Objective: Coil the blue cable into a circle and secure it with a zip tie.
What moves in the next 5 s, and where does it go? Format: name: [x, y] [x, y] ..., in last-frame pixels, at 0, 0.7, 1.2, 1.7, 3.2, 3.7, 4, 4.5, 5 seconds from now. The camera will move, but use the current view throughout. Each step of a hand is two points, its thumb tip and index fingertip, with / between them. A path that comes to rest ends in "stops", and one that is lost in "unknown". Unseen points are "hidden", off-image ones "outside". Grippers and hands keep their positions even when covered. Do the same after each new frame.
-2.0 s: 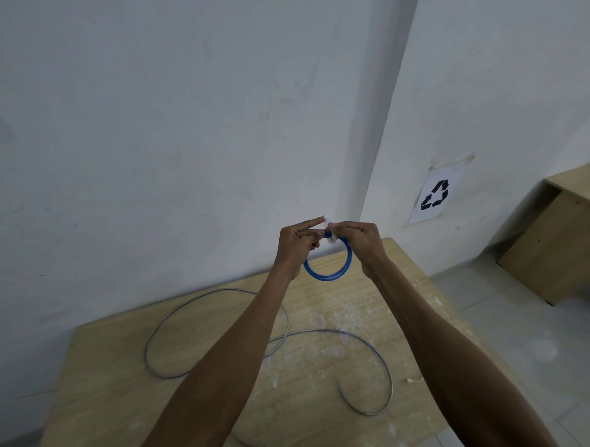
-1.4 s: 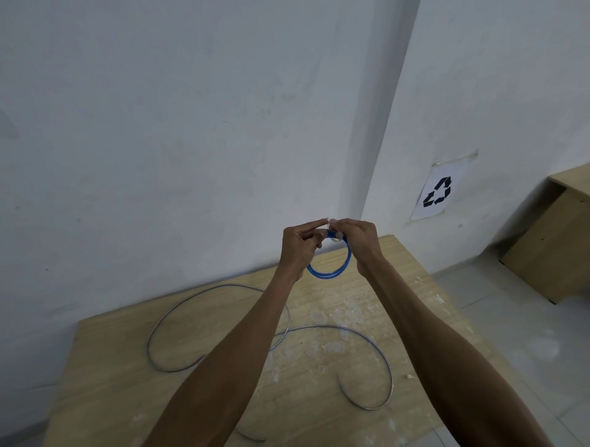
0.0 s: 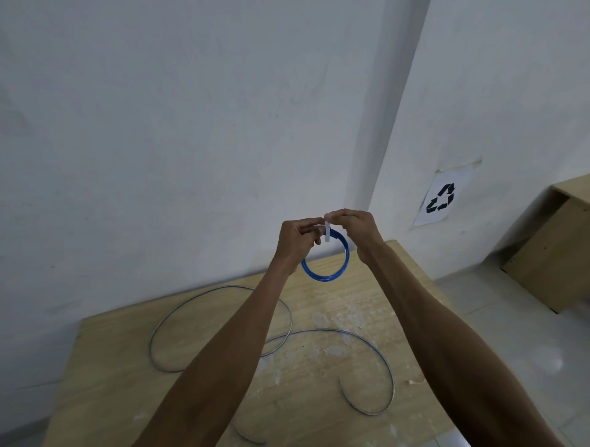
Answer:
blue coiled cable: [325, 256] [323, 266] [307, 237] [300, 222] [299, 216] [305, 208] [308, 208] [307, 207] [309, 215]
white zip tie: [327, 229] [327, 225] [304, 212] [293, 198] [288, 195] [293, 180] [298, 181] [295, 184] [300, 185]
left hand: [315, 233]/[324, 224] [319, 239]/[322, 235] [291, 229]/[292, 225] [279, 230]/[276, 221] [289, 228]/[289, 231] [296, 231]/[295, 223] [298, 228]/[297, 222] [298, 230]/[298, 227] [298, 227]/[289, 217]
right hand: [332, 217]/[327, 219] [327, 206]/[327, 211] [326, 234]/[322, 227] [321, 235]/[320, 226] [309, 234]/[309, 231] [318, 226]/[313, 224] [319, 227]/[316, 224] [318, 224]/[318, 220] [322, 230]/[320, 227]

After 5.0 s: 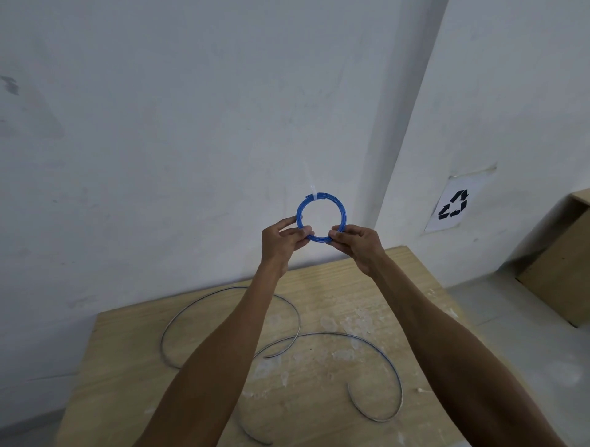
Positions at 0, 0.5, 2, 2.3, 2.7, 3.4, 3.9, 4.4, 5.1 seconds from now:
blue coiled cable: [321, 218] [320, 224] [375, 250] [383, 248] [395, 244] [395, 244] [392, 250] [385, 252] [401, 263]
white zip tie: [313, 188] [311, 195] [379, 218] [385, 217] [397, 228] [397, 227] [390, 222] [373, 236] [383, 258]
left hand: [310, 229]/[301, 219] [302, 228]/[301, 224] [370, 234]/[371, 230] [378, 232]/[376, 229] [391, 231]/[389, 227] [396, 227]/[392, 229] [387, 226]/[387, 232] [372, 239]/[376, 240] [390, 266]/[384, 262]
right hand: [333, 233]/[331, 230] [338, 228]/[334, 230] [378, 210]/[377, 217] [389, 225]/[387, 224] [397, 221]/[396, 226] [400, 217]/[396, 219] [390, 217]/[389, 220] [400, 257]/[398, 256] [412, 266]/[415, 265]

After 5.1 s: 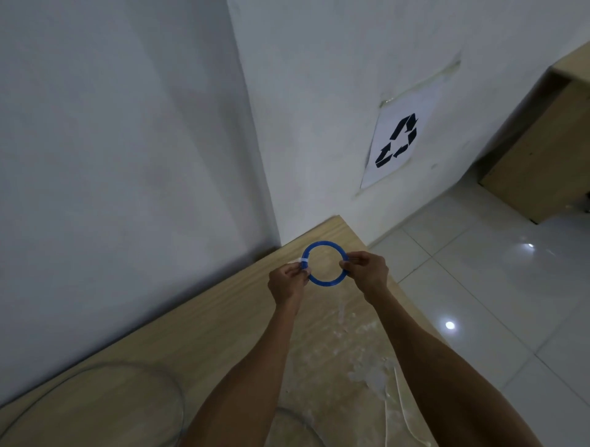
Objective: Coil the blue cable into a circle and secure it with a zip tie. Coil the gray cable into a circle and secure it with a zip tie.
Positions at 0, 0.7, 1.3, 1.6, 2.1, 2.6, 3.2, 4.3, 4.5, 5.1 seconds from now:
gray cable: [286, 411] [286, 411] [286, 411] [286, 411] [230, 421] outside outside outside outside outside
left hand: [310, 272]/[302, 265] [315, 266]/[297, 262] [291, 308]/[282, 283] [277, 349]/[270, 320] [202, 438]/[215, 430] outside outside outside outside outside
right hand: [341, 264]/[346, 259] [347, 252]/[345, 246] [329, 300]/[346, 280] [303, 338]/[320, 312] [281, 439]/[280, 405] outside outside [31, 437]/[59, 420] outside/[33, 436] outside

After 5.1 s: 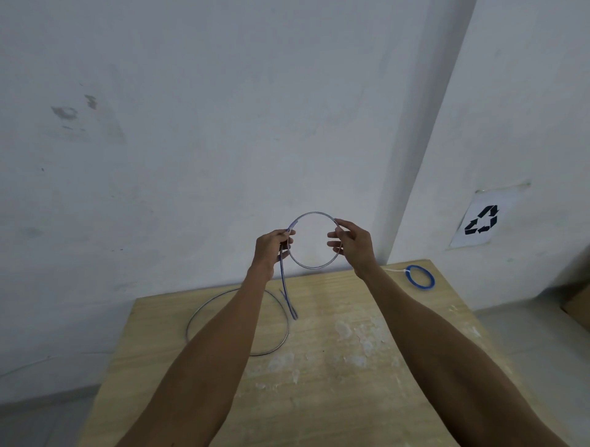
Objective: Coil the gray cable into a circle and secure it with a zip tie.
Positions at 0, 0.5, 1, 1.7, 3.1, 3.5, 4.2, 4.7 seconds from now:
gray cable: [311, 245] [307, 254] [305, 263] [297, 265] [294, 242] [303, 236] [289, 229] [290, 226]
left hand: [287, 235]/[295, 236] [290, 236]/[295, 233] [293, 245]/[296, 241] [286, 247]/[288, 242] [281, 228]/[280, 222] [287, 219]/[287, 214] [275, 223]/[276, 216] [272, 222]/[274, 213]
right hand: [339, 229]/[335, 224] [329, 233]/[322, 227] [321, 239]/[309, 236] [315, 248]/[315, 245] [326, 240]/[330, 248] [312, 275]/[311, 271] [317, 231]/[314, 215] [312, 219]/[309, 208]

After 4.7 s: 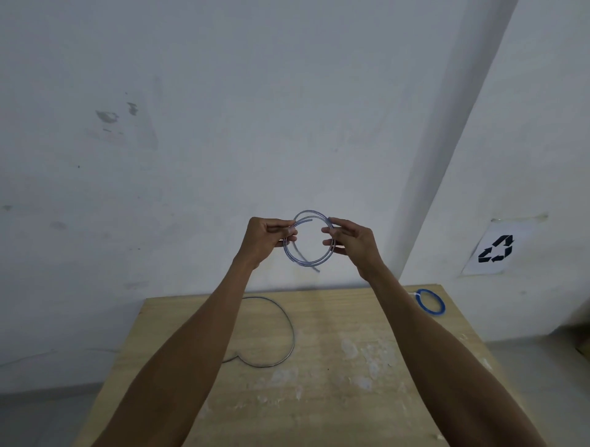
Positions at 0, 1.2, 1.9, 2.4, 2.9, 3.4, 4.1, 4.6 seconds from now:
gray cable: [309, 239] [307, 250] [309, 259] [302, 237] [296, 235] [302, 251] [307, 259] [308, 263]
left hand: [292, 233]/[293, 225] [297, 241]/[299, 232] [300, 248]/[295, 239] [269, 216]/[266, 210] [262, 212]/[262, 204] [290, 241]/[291, 234] [296, 243]/[299, 236] [303, 250]/[310, 229]
right hand: [331, 233]/[328, 223] [325, 232]/[323, 226] [325, 238]/[321, 234] [350, 246]/[351, 242] [344, 248]/[346, 245] [321, 229]/[317, 226] [319, 238]/[316, 234] [319, 245]/[317, 239]

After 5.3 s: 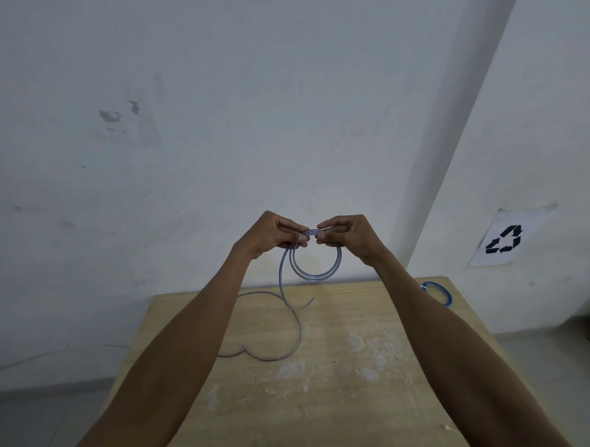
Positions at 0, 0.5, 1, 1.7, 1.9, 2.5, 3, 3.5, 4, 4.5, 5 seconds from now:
gray cable: [313, 257] [310, 254] [314, 254] [310, 251] [297, 220] [310, 228] [307, 233] [300, 216] [308, 237] [313, 254] [312, 253]
left hand: [304, 241]/[306, 232] [299, 235]/[302, 228] [303, 240]/[305, 229] [296, 237]/[299, 227] [281, 217]/[277, 209] [291, 227]/[289, 218] [289, 229]/[288, 220] [279, 216]/[275, 207] [291, 227]/[291, 217] [302, 240]/[303, 231] [300, 233]/[302, 227]
right hand: [320, 236]/[320, 230] [320, 233]/[319, 226] [321, 232]/[320, 228] [325, 233]/[322, 228] [343, 234]/[352, 237] [334, 243]/[341, 229] [336, 227]/[326, 223] [340, 240]/[336, 238] [333, 223]/[342, 217] [314, 236]/[313, 227] [316, 234]/[315, 226]

